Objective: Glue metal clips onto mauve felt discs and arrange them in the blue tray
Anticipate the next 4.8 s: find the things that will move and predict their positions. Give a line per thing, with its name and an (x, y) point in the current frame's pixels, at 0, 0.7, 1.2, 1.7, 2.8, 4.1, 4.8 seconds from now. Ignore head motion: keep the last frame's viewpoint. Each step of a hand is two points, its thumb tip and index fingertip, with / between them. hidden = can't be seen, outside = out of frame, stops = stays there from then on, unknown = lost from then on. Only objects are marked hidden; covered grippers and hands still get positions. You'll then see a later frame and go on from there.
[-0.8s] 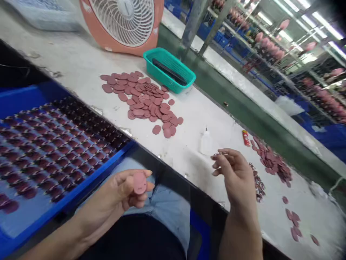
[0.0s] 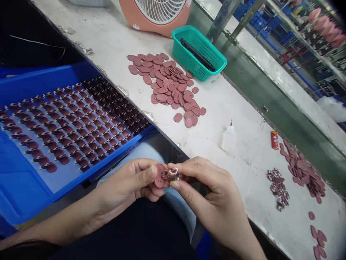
mauve felt disc: (159, 176) (159, 174) (157, 173) (155, 178) (152, 181) (142, 174) (150, 142)
metal clip: (171, 174) (167, 176) (165, 177) (163, 189) (159, 194) (147, 182) (144, 149)
left hand: (161, 169)/(159, 186) (161, 165)/(165, 180) (160, 163)/(163, 180) (160, 177)/(165, 184) (158, 179)/(160, 191) (147, 171)/(149, 182) (151, 155)/(144, 153)
right hand: (174, 183)/(168, 172) (172, 184)/(162, 176) (172, 182)/(162, 177) (169, 193)/(157, 187) (164, 198)/(154, 190) (153, 184)/(146, 183) (151, 157)/(147, 148)

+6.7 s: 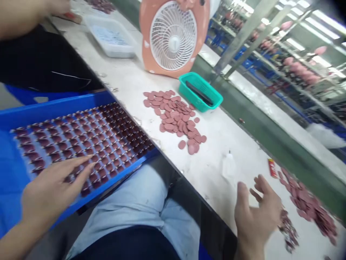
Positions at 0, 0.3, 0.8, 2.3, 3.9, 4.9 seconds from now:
translucent glue bottle: (228, 165) (232, 166) (210, 181) (198, 154) (242, 241) (234, 236)
mauve felt disc: (182, 144) (183, 158) (187, 192) (186, 171) (172, 198) (172, 197)
right hand: (238, 184)/(258, 176) (225, 169)/(234, 166) (202, 189)/(192, 182) (265, 135)/(265, 137) (235, 252)/(220, 214) (235, 248)/(223, 216)

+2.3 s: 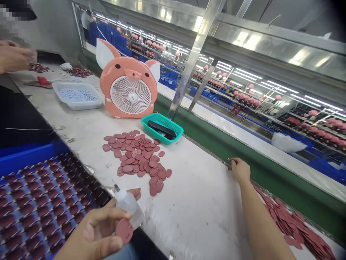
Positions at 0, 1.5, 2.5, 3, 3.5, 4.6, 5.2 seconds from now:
translucent glue bottle: (129, 207) outside outside outside outside (216, 188) (214, 197)
mauve felt disc: (124, 231) outside outside outside outside (94, 255) (94, 258)
left hand: (118, 233)/(124, 215) outside outside outside outside (93, 255)/(103, 240) (94, 253)/(106, 243)
right hand: (225, 158)/(226, 159) outside outside outside outside (212, 192)/(216, 186) (186, 196)/(182, 191)

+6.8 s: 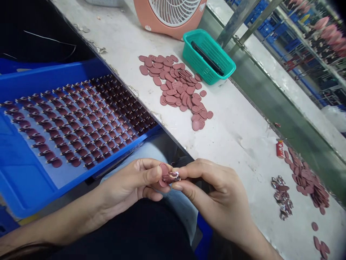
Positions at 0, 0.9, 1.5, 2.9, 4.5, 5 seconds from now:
mauve felt disc: (164, 175) (162, 183) (158, 185) (157, 186) (53, 176) hidden
metal clip: (173, 176) (170, 199) (165, 196) (158, 200) hidden hidden
left hand: (164, 170)/(169, 176) (167, 190)/(170, 187) (159, 188)/(168, 186) (161, 185)/(164, 184) (53, 173)/(60, 172) unknown
right hand: (173, 185)/(174, 179) (175, 199)/(169, 197) (172, 204)/(168, 178) (167, 200)/(158, 191) (151, 175)/(147, 174) (163, 173)/(159, 173)

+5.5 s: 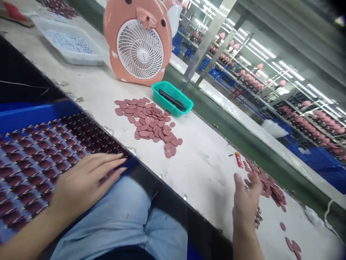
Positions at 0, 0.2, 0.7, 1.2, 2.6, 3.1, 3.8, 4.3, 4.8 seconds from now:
translucent glue bottle: (217, 160) (217, 160) (217, 160) (217, 160) (200, 170) (201, 189) (206, 235) (201, 231) (204, 232)
mauve felt disc: (168, 153) (167, 159) (164, 177) (159, 166) (149, 192) (144, 192) (147, 204) stops
metal clip: hidden hidden hidden (224, 137) (190, 173) stops
right hand: (232, 174)/(251, 172) (229, 164)/(241, 159) (221, 131)/(223, 130) (224, 132)/(225, 134) (194, 173)/(196, 165) (203, 191)/(205, 179) (195, 250)/(193, 208) (198, 234)/(189, 209) (205, 232)/(191, 209)

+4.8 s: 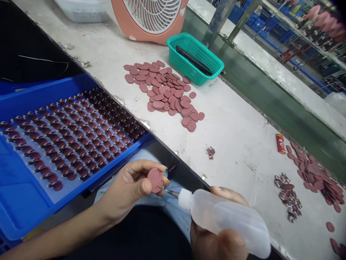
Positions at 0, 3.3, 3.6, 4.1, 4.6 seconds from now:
translucent glue bottle: (227, 220) (196, 142) stops
mauve felt disc: (155, 180) hidden (145, 184) (143, 195) (145, 193)
metal clip: hidden (302, 91) (186, 177) (155, 189) (154, 193)
right hand: (234, 230)/(212, 194) (299, 91)/(297, 93) (192, 183)/(193, 174) (154, 201)/(154, 194) (154, 202)/(153, 195)

